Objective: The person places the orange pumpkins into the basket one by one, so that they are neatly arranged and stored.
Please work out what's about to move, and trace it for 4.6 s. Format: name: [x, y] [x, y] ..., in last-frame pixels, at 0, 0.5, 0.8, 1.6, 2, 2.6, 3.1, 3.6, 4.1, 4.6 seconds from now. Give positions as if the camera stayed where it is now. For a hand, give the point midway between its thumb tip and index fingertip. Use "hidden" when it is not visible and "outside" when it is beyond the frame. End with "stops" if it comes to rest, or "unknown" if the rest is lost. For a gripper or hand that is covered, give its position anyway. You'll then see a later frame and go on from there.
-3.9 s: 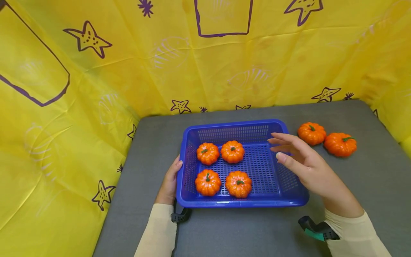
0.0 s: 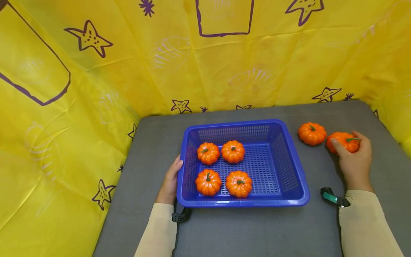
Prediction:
orange pumpkin with long green stem: [343, 143] [343, 143] [348, 138] [339, 128] [332, 128] [319, 131] [304, 136] [291, 133] [274, 127] [263, 124]
right hand: [346, 136] [348, 135] [352, 131] [342, 120] [334, 121] [319, 124] [305, 131] [289, 128] [271, 120] [260, 117]

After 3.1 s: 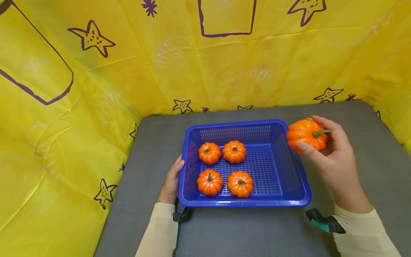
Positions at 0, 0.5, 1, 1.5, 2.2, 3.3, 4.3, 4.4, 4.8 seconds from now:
orange pumpkin with long green stem: [306, 136] [293, 133] [276, 127] [265, 124] [259, 132] [257, 145] [258, 151] stops
right hand: [307, 131] [291, 128] [273, 120] [262, 117] [253, 125] [250, 142] [251, 150] [250, 149] [249, 145]

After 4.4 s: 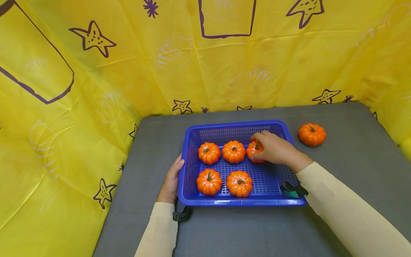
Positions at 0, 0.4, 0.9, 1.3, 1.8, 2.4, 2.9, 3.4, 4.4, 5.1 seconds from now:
right hand: [250, 149] [249, 145] [250, 137] [256, 129] [270, 117] [279, 114] [299, 113] [312, 115] [329, 122] [316, 128]

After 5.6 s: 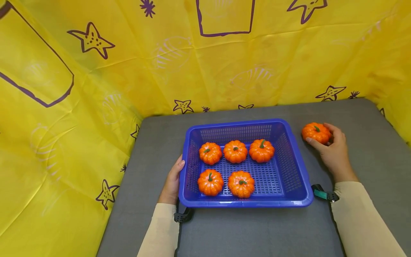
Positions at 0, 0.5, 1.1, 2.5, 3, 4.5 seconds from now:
orange pumpkin with short green stem: [316, 133] [317, 134] [316, 134] [304, 132] [297, 137] [272, 162]
right hand: [318, 131] [320, 131] [319, 131] [306, 132] [299, 138] [273, 164]

